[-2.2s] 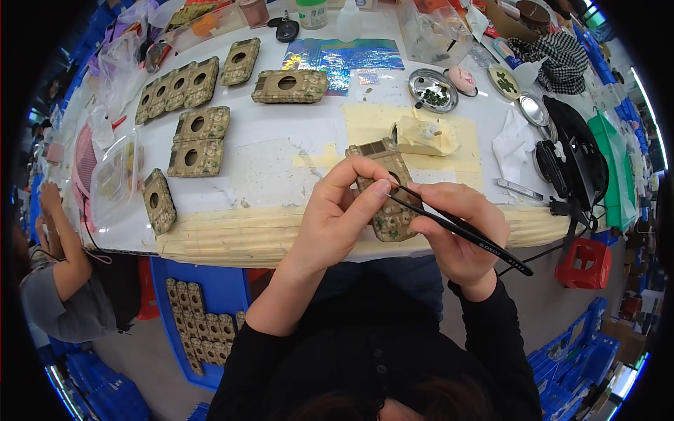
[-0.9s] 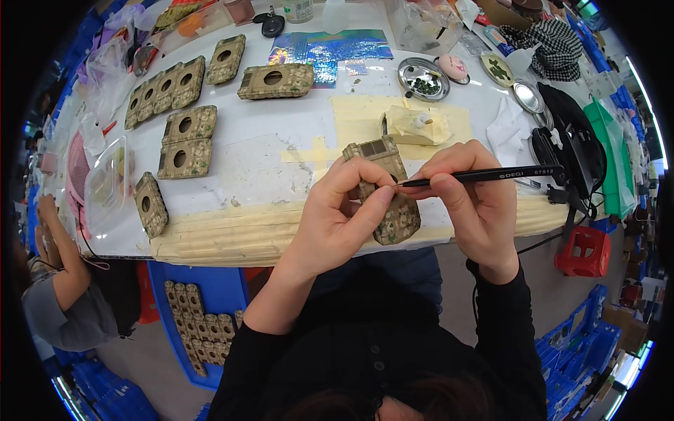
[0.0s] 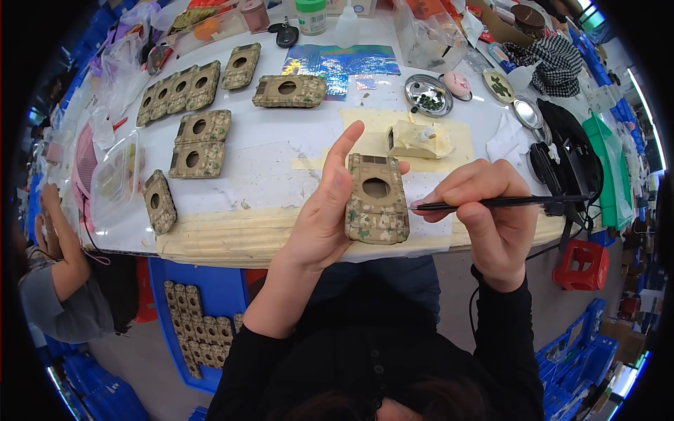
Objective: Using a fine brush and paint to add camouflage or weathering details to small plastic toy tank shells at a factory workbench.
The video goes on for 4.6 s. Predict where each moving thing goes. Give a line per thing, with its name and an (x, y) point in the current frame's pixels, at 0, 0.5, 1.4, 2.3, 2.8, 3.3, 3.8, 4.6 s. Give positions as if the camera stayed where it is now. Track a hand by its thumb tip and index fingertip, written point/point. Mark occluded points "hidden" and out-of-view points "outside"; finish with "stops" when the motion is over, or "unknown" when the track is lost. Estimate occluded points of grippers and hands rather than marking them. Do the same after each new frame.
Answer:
black tweezers: (499, 202) (486, 194) (483, 204) (482, 215) (477, 227) (476, 220) stops
left hand: (335, 161)/(362, 128) (327, 155)/(369, 136) (327, 154)/(366, 135) (324, 152)/(367, 134) stops
right hand: (455, 210)/(452, 198) (429, 208)/(427, 198) (420, 211)/(420, 200) (416, 219)/(418, 203) (409, 229)/(417, 209) (412, 225)/(417, 203) stops

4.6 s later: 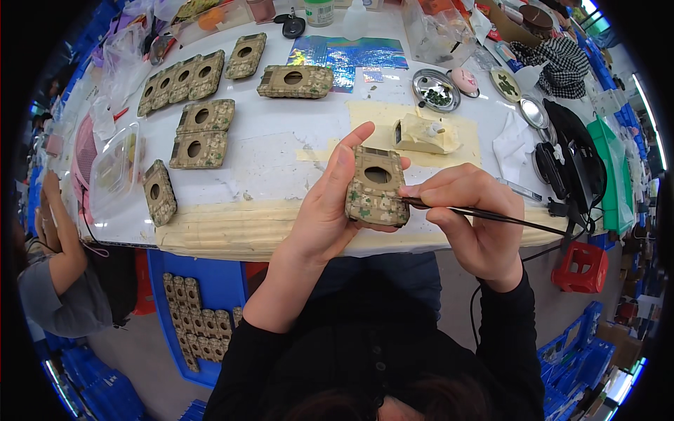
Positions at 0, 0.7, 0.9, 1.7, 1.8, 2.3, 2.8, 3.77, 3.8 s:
camouflage toy tank shell: hidden (377, 186) (374, 185) (362, 176) (362, 178) (364, 180) (364, 179) (313, 166) (312, 165)
black tweezers: (485, 215) (494, 210) (514, 189) (506, 182) (487, 191) (460, 185) (459, 184) (468, 215) (462, 217)
thin glue applicator needle: hidden hidden hidden (453, 143) (420, 154) (404, 172) (404, 172) hidden hidden
right hand: (419, 217)/(426, 197) (437, 215)/(444, 191) (484, 166)/(482, 150) (460, 148)/(469, 135) (445, 165)/(449, 152) (415, 168)/(417, 161) (417, 166)/(419, 159) (455, 222)/(448, 155) (441, 218)/(441, 157)

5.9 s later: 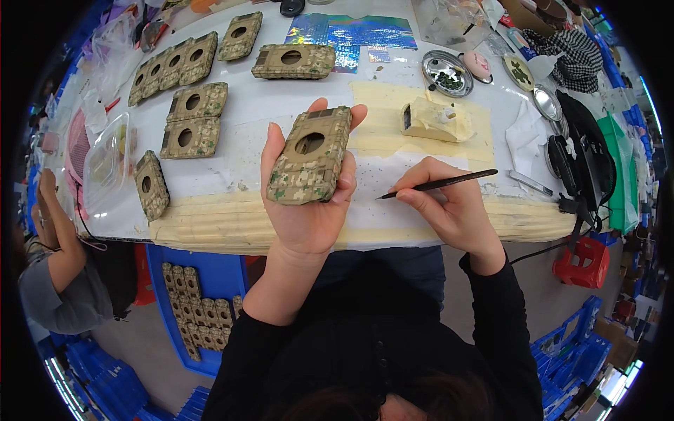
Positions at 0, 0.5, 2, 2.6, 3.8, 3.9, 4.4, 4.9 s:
camouflage toy tank shell: (310, 154) (311, 153) (404, 203) (405, 201) (405, 209) stops
black tweezers: (438, 183) (448, 257) (476, 241) (468, 234) (502, 180) (501, 178) stops
left hand: (268, 127)/(332, 99) (269, 127)/(332, 99) (401, 183)/(412, 178) (401, 184)/(409, 179) (407, 190)/(410, 191) stops
right hand: (400, 195)/(406, 192) (407, 233)/(422, 224) (435, 228)/(455, 216) (430, 220)/(444, 209) (477, 178)/(465, 166) (478, 177)/(466, 167) (476, 173)/(464, 170) (476, 172)/(462, 169)

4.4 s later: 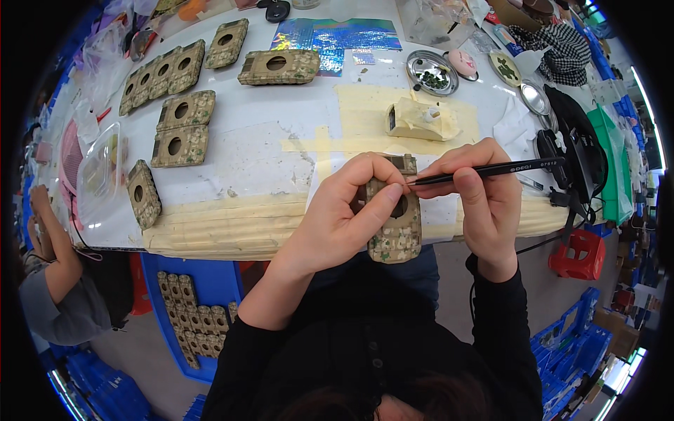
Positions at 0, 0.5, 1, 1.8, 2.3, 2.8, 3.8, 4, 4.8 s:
camouflage toy tank shell: (394, 209) (394, 209) (386, 212) (388, 219) (389, 218) (378, 217) (369, 215) stops
black tweezers: (484, 172) (485, 169) (502, 174) (491, 168) (491, 167) (504, 186) (476, 210) stops
left hand: (395, 191)/(398, 191) (396, 189)/(398, 190) (386, 175)/(401, 172) (393, 189)/(403, 188) (393, 189)/(403, 188) (376, 169)/(393, 177) (368, 163)/(392, 184) stops
right hand: (461, 170)/(449, 167) (460, 169)/(447, 167) (487, 170)/(468, 162) (463, 166)/(448, 167) (467, 166)/(448, 165) (490, 193)/(470, 181) (425, 227)/(415, 215) (424, 228)/(415, 217) (424, 235)/(418, 218)

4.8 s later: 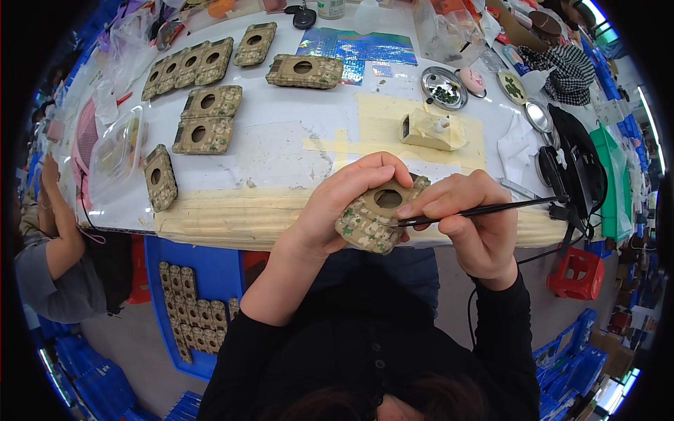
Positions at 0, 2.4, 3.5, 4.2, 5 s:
camouflage toy tank shell: (381, 212) hidden (361, 172) (286, 136) (283, 132)
black tweezers: (479, 210) (476, 210) (511, 202) (505, 203) (498, 201)
right hand: (433, 227)/(428, 212) (433, 222)/(426, 211) (508, 203)/(487, 189) (495, 185)/(489, 184) (486, 185)/(484, 186)

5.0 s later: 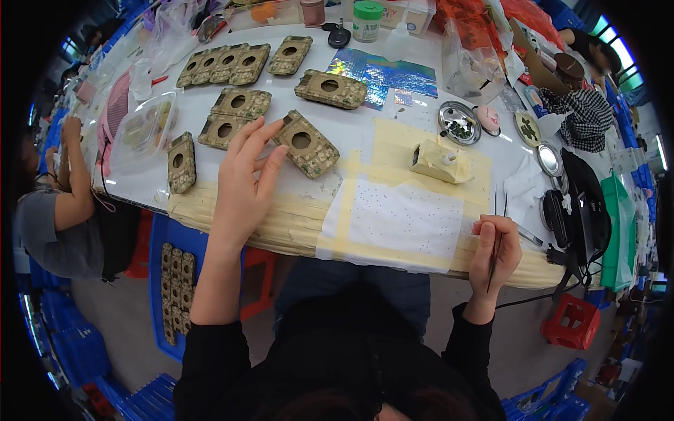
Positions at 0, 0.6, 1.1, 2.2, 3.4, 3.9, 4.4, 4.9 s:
black tweezers: (496, 238) (495, 237) (495, 237) (467, 284) (495, 188) (468, 212) (461, 213) (508, 195)
camouflage toy tank shell: (224, 131) (229, 131) (225, 129) (375, 267) (380, 168) (388, 173) stops
thin glue applicator needle: hidden hidden hidden hidden (462, 155) (419, 187) (413, 185) (472, 160)
left hand: (282, 149)/(280, 123) (218, 151)/(227, 119) (207, 140)/(214, 123) (356, 312)/(346, 182) (340, 139)/(379, 134) (352, 142)/(385, 134) (352, 143)/(385, 135) (345, 143)/(378, 135)
right hand: (487, 221)/(484, 221) (485, 219)/(484, 219) (484, 221)/(483, 221) (371, 314)/(440, 279) (469, 162)/(482, 154) (422, 195)/(435, 185) (414, 194)/(429, 186) (486, 161)/(492, 165)

